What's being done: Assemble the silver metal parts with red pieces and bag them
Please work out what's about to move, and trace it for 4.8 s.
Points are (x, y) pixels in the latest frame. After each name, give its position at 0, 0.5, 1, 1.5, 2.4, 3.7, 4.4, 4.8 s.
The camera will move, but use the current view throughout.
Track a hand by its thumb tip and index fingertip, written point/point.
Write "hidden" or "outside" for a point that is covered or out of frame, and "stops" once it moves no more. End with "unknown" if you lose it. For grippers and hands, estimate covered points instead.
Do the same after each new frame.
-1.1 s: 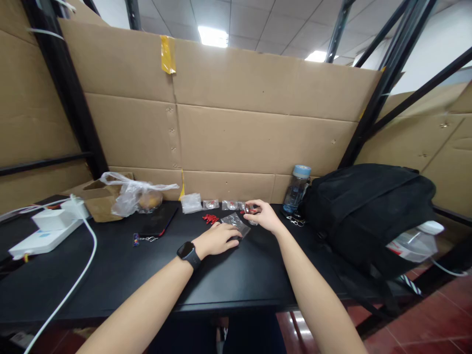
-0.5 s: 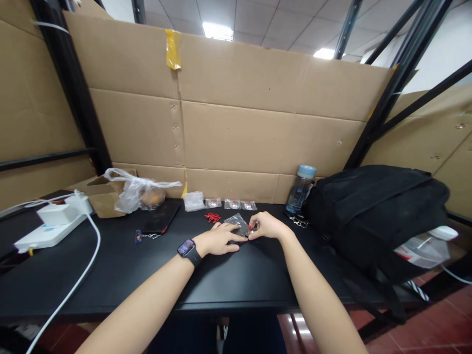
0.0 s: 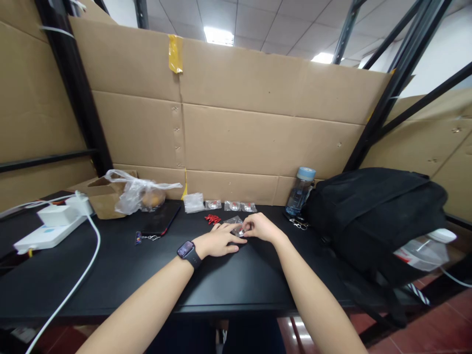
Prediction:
small clear plastic bag: (235, 225) (237, 225) (238, 225) (241, 231) (241, 236) (237, 233) stops
left hand: (238, 251)/(247, 243) (238, 251)/(248, 243) (238, 253)/(248, 245) (236, 252)/(246, 247) (230, 234)/(235, 230) (230, 230)/(233, 231) (229, 227)/(229, 230) (227, 231)/(229, 234)
right hand: (244, 236)/(243, 231) (249, 235)/(243, 232) (246, 232)/(245, 230) (244, 226)/(244, 221) (251, 240)/(245, 231) (244, 234)/(237, 231) (243, 230)/(239, 224) (245, 232)/(240, 227)

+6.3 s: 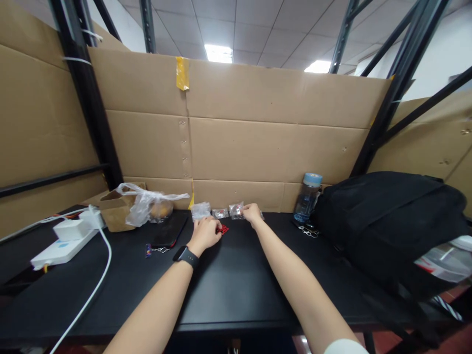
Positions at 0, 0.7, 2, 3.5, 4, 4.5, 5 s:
round silver metal disc: hidden hidden (263, 222) (244, 223) (243, 224) (244, 226) (245, 227)
left hand: (219, 233)/(220, 231) (229, 239)/(229, 240) (237, 229)/(238, 228) (240, 225)/(241, 225) stops
right hand: (241, 212)/(240, 213) (259, 235)/(256, 222) (263, 231)/(260, 218) (242, 232)/(244, 225) (243, 234)/(244, 223) (244, 227)/(241, 225) (244, 227)/(241, 229)

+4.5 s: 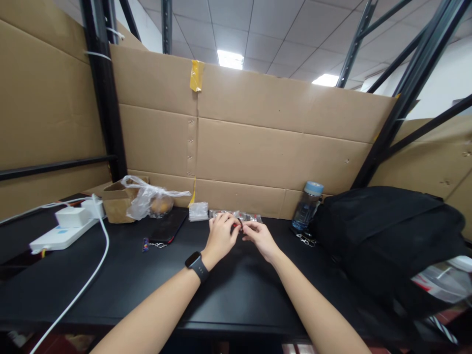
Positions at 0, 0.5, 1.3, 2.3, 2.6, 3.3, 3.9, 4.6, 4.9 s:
round silver metal disc: (243, 228) (244, 229) (247, 251) stops
small red piece: (239, 227) (241, 228) (249, 245) stops
round silver metal disc: hidden hidden hidden (264, 236) (265, 235) (244, 225) (244, 226) (245, 238) (241, 238)
small red piece: hidden hidden hidden hidden (233, 234) (238, 225) (239, 225) (243, 234) (242, 235)
left hand: (239, 227)/(240, 227) (240, 228)/(241, 229) (217, 233)/(221, 229) (227, 236)/(226, 238) (233, 234)/(233, 233) (238, 226)/(239, 225) (238, 226)/(239, 226) (243, 236)/(244, 233) (240, 235)/(240, 237)
right hand: (244, 228)/(240, 226) (243, 229)/(240, 231) (249, 246)/(249, 244) (264, 242)/(261, 232) (264, 241)/(262, 232) (241, 235)/(242, 223) (241, 233)/(244, 227) (244, 230)/(244, 234) (246, 235)/(246, 235)

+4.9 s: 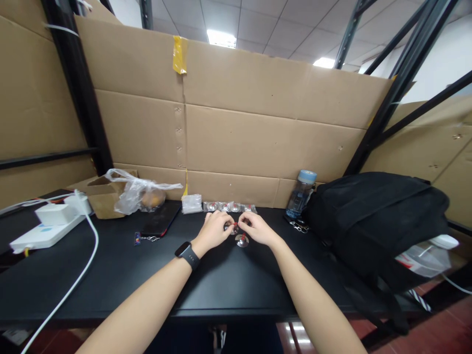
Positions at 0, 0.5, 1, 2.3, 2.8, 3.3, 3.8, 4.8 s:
round silver metal disc: (241, 241) (240, 231) (236, 217) (247, 224) (247, 226) (250, 224) (257, 223) (251, 233)
round silver metal disc: (235, 228) (233, 229) (232, 217) (247, 224) (247, 226) (250, 224) (257, 223) (251, 233)
small red piece: (236, 225) (231, 227) (231, 216) hidden hidden hidden hidden hidden
small clear plastic bag: hidden hidden hidden hidden hidden (217, 201) (239, 227) (238, 227)
left hand: (234, 225)/(234, 227) (229, 226)/(230, 226) (231, 219)/(231, 219) (191, 209)/(192, 211) (190, 202)/(189, 205) (215, 212)/(216, 215) (241, 240)/(242, 240) (241, 249)/(247, 240)
right hand: (240, 224)/(239, 225) (241, 231)/(240, 231) (236, 220)/(237, 219) (245, 233)/(241, 217) (245, 236)/(241, 221) (249, 233)/(245, 220) (256, 233)/(252, 220) (250, 241)/(253, 234)

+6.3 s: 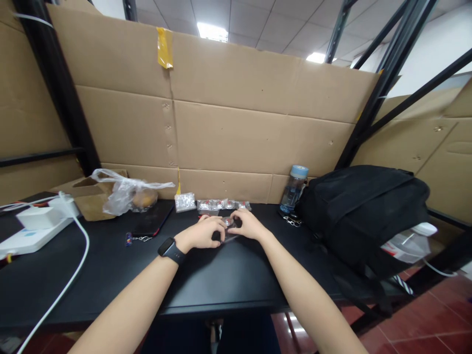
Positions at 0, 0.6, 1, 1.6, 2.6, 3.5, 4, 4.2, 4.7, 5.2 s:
round silver metal disc: (230, 226) (228, 220) (230, 224) hidden (231, 216) (239, 205) stops
round silver metal disc: (230, 226) (228, 220) (230, 224) hidden (231, 216) (239, 205) stops
small clear plastic bag: (229, 230) (228, 219) (230, 223) (228, 225) (231, 216) (239, 205) stops
empty clear plastic bag: hidden hidden hidden hidden hidden (225, 211) (230, 225) stops
round silver metal disc: hidden hidden hidden hidden hidden (253, 223) (254, 222) (253, 222) (252, 211) (231, 209)
left hand: (219, 243)/(224, 241) (219, 225)/(218, 225) unknown
right hand: (231, 229)/(232, 220) (236, 225)/(238, 225) (240, 223)/(236, 215) (234, 228)/(230, 226) (237, 216)/(238, 217) (245, 213)/(247, 210) (252, 227)/(249, 218) (253, 227)/(250, 218) (250, 218)/(248, 209) (228, 220)/(228, 204)

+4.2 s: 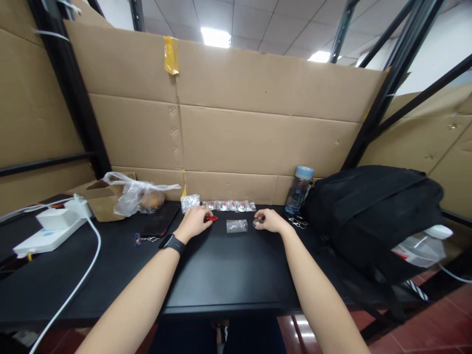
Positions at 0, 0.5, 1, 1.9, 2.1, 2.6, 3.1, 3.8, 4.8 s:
round silver metal disc: (258, 223) (257, 212) (236, 211) (230, 211) (231, 213) (231, 219) (221, 242) stops
small red piece: hidden hidden (227, 211) (226, 211) (229, 212) (230, 219) (227, 227) (222, 237) (222, 237)
round silver metal disc: hidden (258, 225) hidden hidden hidden hidden (257, 223) (257, 216) (236, 211)
small red piece: hidden hidden hidden hidden hidden hidden hidden (215, 220) (227, 213)
left hand: (210, 221)/(212, 217) (212, 220)/(211, 223) (228, 213)/(230, 213) (227, 212)/(228, 213) (228, 211)/(228, 213) (230, 218)/(231, 219) (225, 233)/(224, 235) (214, 222)/(217, 223) (227, 214)/(227, 213)
right hand: (258, 228)/(255, 219) (254, 220)/(253, 210) (233, 221)/(233, 205) (232, 214)/(231, 213) (232, 214)/(233, 217) (235, 214)/(234, 217) (257, 231)/(253, 221) (256, 223)/(253, 216) (233, 220)/(232, 206)

